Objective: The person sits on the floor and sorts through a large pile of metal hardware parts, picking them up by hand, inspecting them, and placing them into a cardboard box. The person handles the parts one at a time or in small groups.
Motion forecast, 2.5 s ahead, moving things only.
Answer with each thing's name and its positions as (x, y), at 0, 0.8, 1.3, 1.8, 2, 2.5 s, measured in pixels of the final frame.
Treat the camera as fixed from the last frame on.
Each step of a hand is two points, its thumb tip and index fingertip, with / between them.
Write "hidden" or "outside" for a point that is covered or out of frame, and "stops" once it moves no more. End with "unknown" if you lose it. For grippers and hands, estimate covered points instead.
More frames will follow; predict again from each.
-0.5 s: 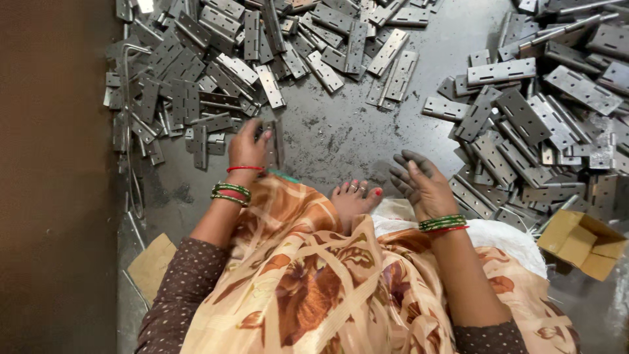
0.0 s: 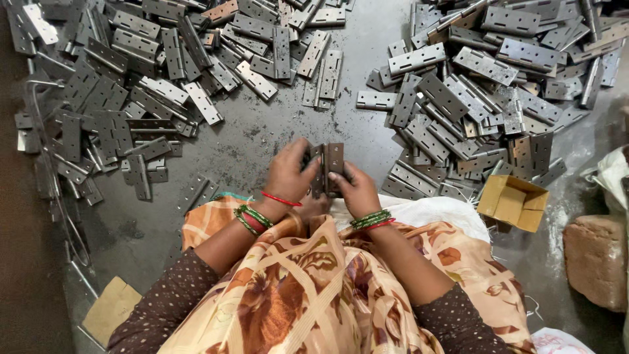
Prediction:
steel butt hinge with holes: (328, 168) (319, 162) (460, 92) hidden hidden hidden
left hand: (318, 159)/(308, 151) (306, 154)/(306, 151) (255, 159)/(254, 149) (215, 203)/(200, 187) (215, 204)/(200, 189) (211, 192)/(209, 190)
right hand: (330, 175)/(327, 164) (314, 192)/(308, 180) (453, 104)/(439, 113) (413, 127)/(398, 124) (405, 130)/(393, 125) (401, 135)/(392, 129)

